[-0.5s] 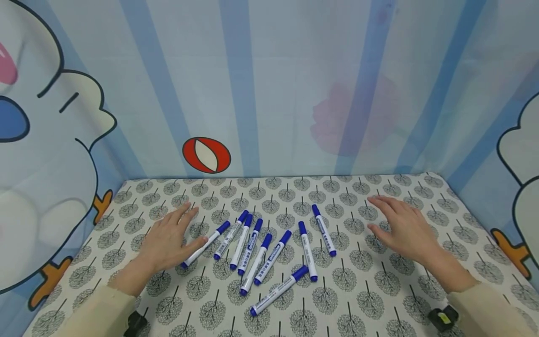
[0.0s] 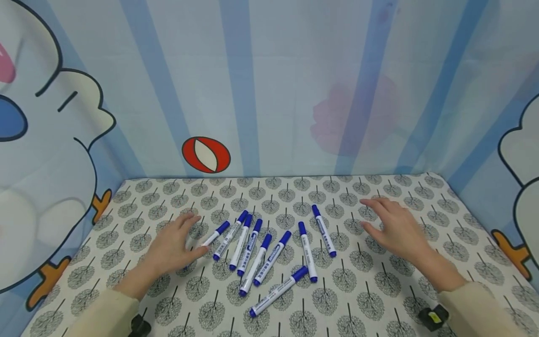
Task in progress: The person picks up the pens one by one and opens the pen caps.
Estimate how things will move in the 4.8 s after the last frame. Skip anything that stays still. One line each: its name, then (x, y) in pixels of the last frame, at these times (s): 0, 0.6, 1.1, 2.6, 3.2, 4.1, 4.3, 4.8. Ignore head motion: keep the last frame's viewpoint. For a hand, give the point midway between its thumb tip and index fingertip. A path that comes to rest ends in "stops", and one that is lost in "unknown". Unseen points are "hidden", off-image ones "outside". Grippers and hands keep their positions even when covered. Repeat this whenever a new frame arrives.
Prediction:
white marker pen: (205, 244) (205, 244) (204, 245) (212, 227) (230, 228) (263, 230) (270, 232) (276, 233)
blue pen cap: (222, 227) (222, 227) (223, 227) (231, 216) (252, 218) (286, 226) (293, 229) (300, 230)
left hand: (209, 226) (213, 234) (212, 240) (215, 224) (233, 223) (262, 227) (267, 229) (275, 229)
right hand: (355, 209) (345, 211) (337, 213) (319, 217) (311, 216) (299, 219) (296, 221) (293, 224)

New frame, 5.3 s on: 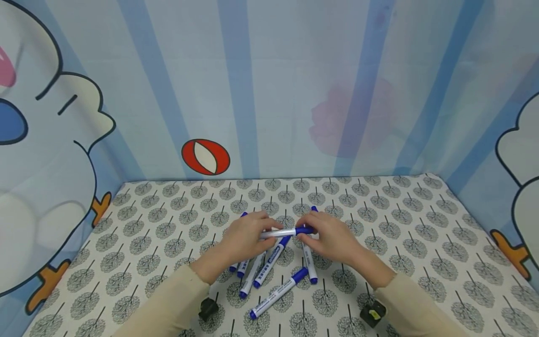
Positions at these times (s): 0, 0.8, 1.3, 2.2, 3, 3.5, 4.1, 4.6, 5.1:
white marker pen: (279, 233) (281, 233) (272, 224) (246, 225) (211, 224) (198, 221) (175, 220) (158, 222) (140, 229)
blue pen cap: (303, 230) (305, 231) (316, 228) (336, 224) (339, 219) (342, 218) (344, 218) (347, 216) (349, 216)
left hand: (277, 229) (278, 229) (267, 220) (244, 222) (213, 222) (201, 221) (180, 221) (165, 223) (149, 232)

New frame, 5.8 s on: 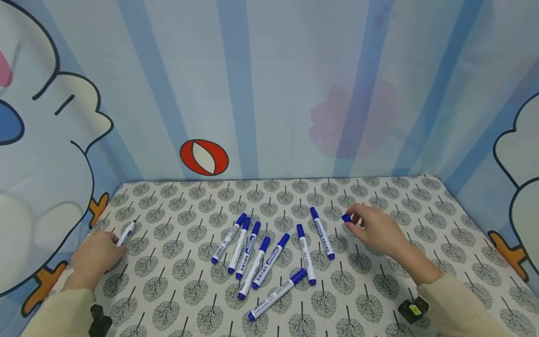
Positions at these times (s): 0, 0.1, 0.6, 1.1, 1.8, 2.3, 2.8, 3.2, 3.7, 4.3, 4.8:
white marker pen: (123, 239) (123, 239) (125, 241) (124, 242) (127, 241) (125, 244) (123, 247) stops
blue pen cap: (347, 218) (347, 218) (349, 219) (348, 218) (354, 220) (360, 222) (363, 225) (362, 226) (359, 228) stops
left hand: (131, 243) (131, 244) (131, 246) (131, 246) (132, 238) (150, 229) (175, 227) (193, 229) (208, 230) (221, 230) (225, 230)
right hand: (339, 218) (340, 218) (341, 218) (341, 217) (346, 217) (351, 219) (354, 223) (354, 224) (351, 224) stops

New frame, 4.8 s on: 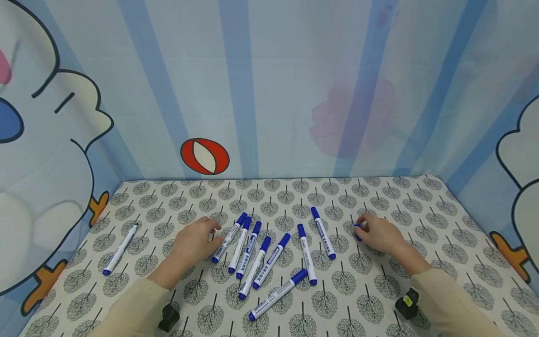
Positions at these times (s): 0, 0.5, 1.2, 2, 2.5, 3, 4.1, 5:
white marker pen: (227, 241) (227, 241) (230, 237) (226, 233) (223, 231) (225, 229) (257, 230) (276, 232)
blue pen cap: (242, 219) (242, 219) (243, 219) (240, 217) (239, 216) (242, 216) (280, 225) (300, 230)
left hand: (225, 229) (229, 229) (232, 236) (227, 233) (223, 231) (223, 230) (251, 227) (268, 228)
right hand: (349, 223) (350, 217) (351, 210) (344, 209) (337, 207) (331, 206) (306, 216) (292, 227)

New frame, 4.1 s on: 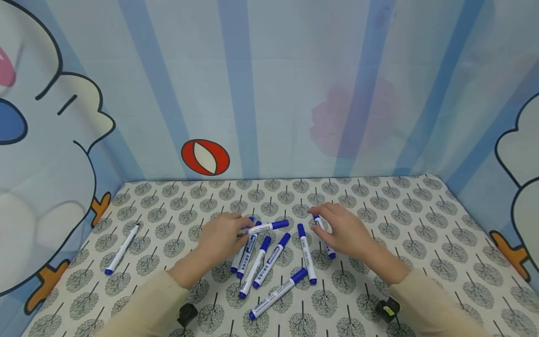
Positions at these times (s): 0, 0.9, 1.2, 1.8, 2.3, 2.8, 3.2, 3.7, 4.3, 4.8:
white marker pen: (257, 229) (276, 232) (278, 232) (281, 232) (252, 230) (245, 234) (235, 234) (219, 236) (200, 235) (182, 235)
blue pen cap: (280, 225) (300, 230) (302, 231) (304, 230) (330, 224) (337, 225) (344, 225) (348, 225) (351, 226) (354, 226)
left hand: (251, 227) (268, 227) (269, 228) (272, 229) (248, 226) (239, 231) (230, 232) (216, 235) (200, 235) (182, 237)
right hand: (306, 216) (291, 226) (293, 229) (295, 228) (318, 221) (327, 221) (334, 221) (337, 221) (341, 223) (344, 223)

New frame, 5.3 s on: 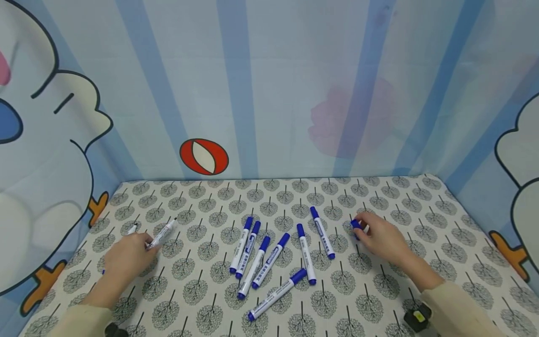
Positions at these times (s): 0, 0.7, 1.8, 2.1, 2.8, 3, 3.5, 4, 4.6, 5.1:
white marker pen: (160, 237) (143, 243) (141, 243) (139, 243) stops
blue pen cap: (357, 225) (357, 226) (355, 227) (357, 225) (355, 227) (356, 226) (359, 225) (364, 225) (368, 227) (368, 228)
left hand: (164, 243) (149, 252) (145, 248) (145, 248) (143, 248) (142, 249) (141, 250) (147, 242) (174, 239) (190, 239)
right hand: (347, 223) (347, 224) (345, 225) (346, 224) (346, 224) (346, 224) (350, 222) (354, 220) (358, 223) (358, 225)

